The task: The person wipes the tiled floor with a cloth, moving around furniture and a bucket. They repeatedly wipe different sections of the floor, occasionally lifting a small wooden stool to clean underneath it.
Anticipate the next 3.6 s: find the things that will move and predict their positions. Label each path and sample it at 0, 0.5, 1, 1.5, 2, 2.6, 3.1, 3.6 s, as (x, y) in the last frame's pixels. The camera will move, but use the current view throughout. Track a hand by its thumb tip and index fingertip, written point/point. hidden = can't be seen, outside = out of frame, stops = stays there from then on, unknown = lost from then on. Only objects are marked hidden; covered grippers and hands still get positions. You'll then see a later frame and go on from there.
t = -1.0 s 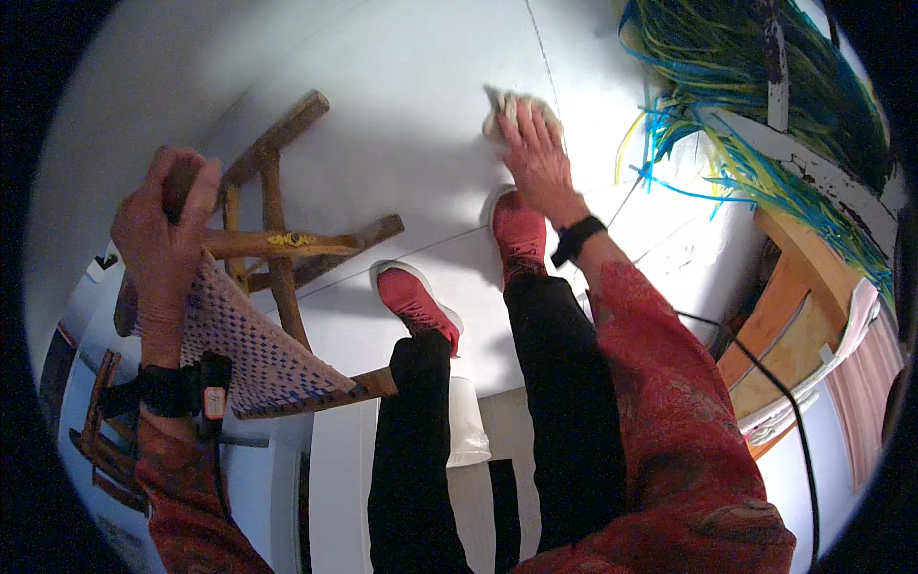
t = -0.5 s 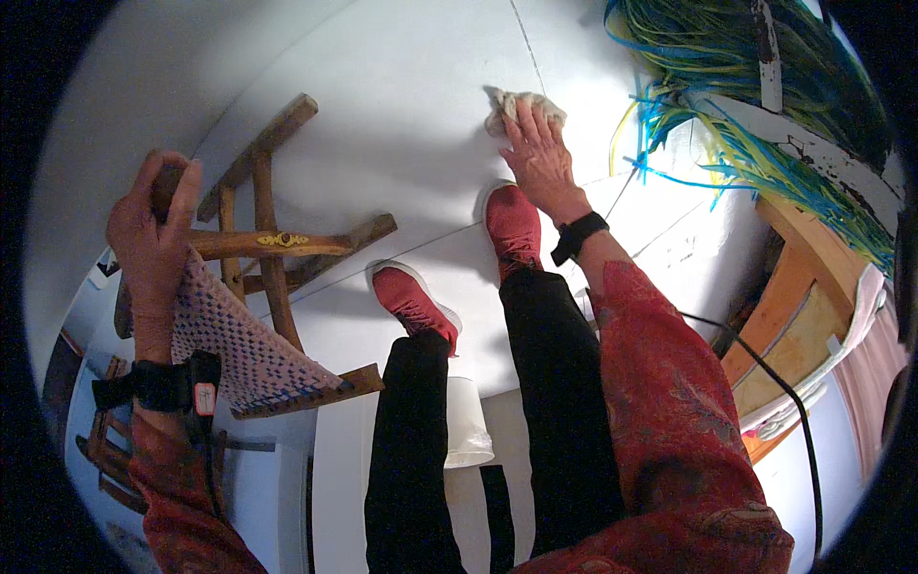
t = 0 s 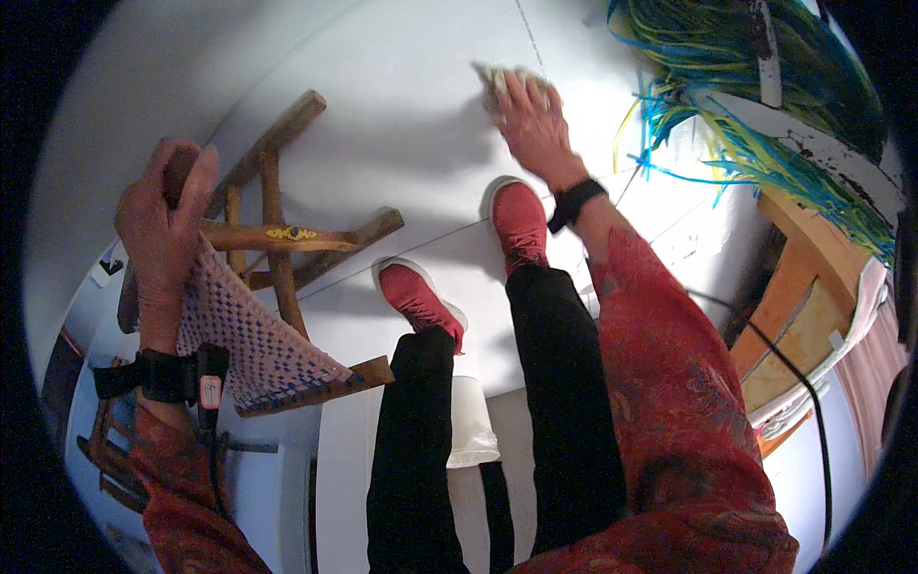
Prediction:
beige cleaning cloth: (514, 89) (509, 82) (477, 121) (467, 127) (473, 108) (486, 104) (477, 109) (496, 110)
right hand: (500, 122)/(499, 78) (465, 114)/(478, 73) (515, 127)/(508, 88) (496, 158)/(471, 124) (498, 122)/(493, 82) (508, 90)/(510, 49) (478, 111)/(487, 67) (513, 112)/(516, 73)

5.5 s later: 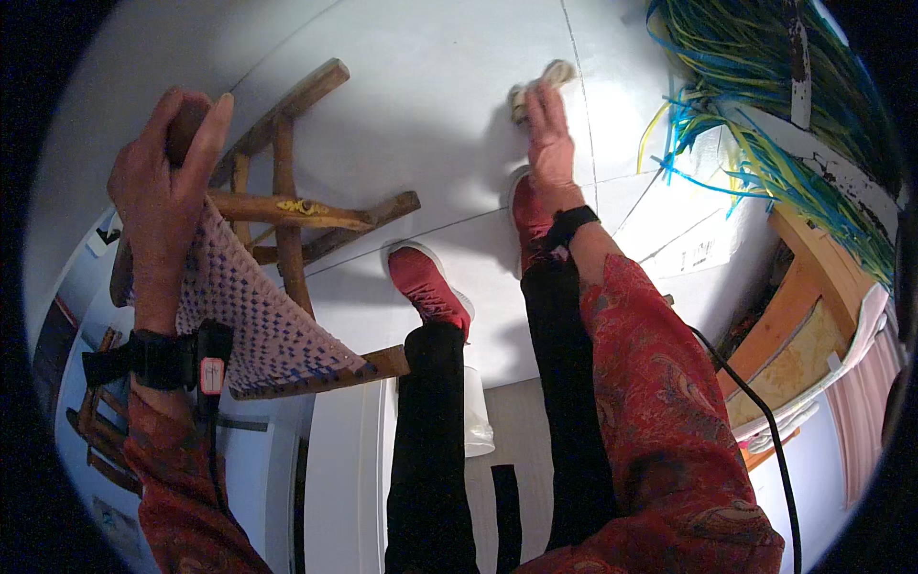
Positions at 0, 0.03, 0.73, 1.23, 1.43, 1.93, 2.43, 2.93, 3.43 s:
beige cleaning cloth: (539, 90) (524, 98) (493, 100) (443, 65) (446, 111) (453, 227) (448, 277) (428, 327) (554, 316)
wooden stool with woven seat: (265, 253) (265, 254) (262, 253) (258, 252) (258, 254) (262, 261) (261, 271) (253, 276) (427, 149)
left hand: (216, 117)/(202, 108) (216, 117)/(202, 108) (217, 113)/(206, 108) (223, 113)/(205, 111) (225, 111)/(207, 109) (221, 107)/(205, 101) (237, 97)/(215, 93) (259, 95)/(221, 120) (702, 6)/outside
right hand: (533, 121)/(526, 89) (524, 130)/(514, 97) (503, 126)/(490, 88) (466, 84)/(439, 55) (461, 136)/(438, 104) (450, 234)/(450, 225) (452, 291)/(434, 274) (414, 337)/(387, 311) (550, 297)/(528, 244)

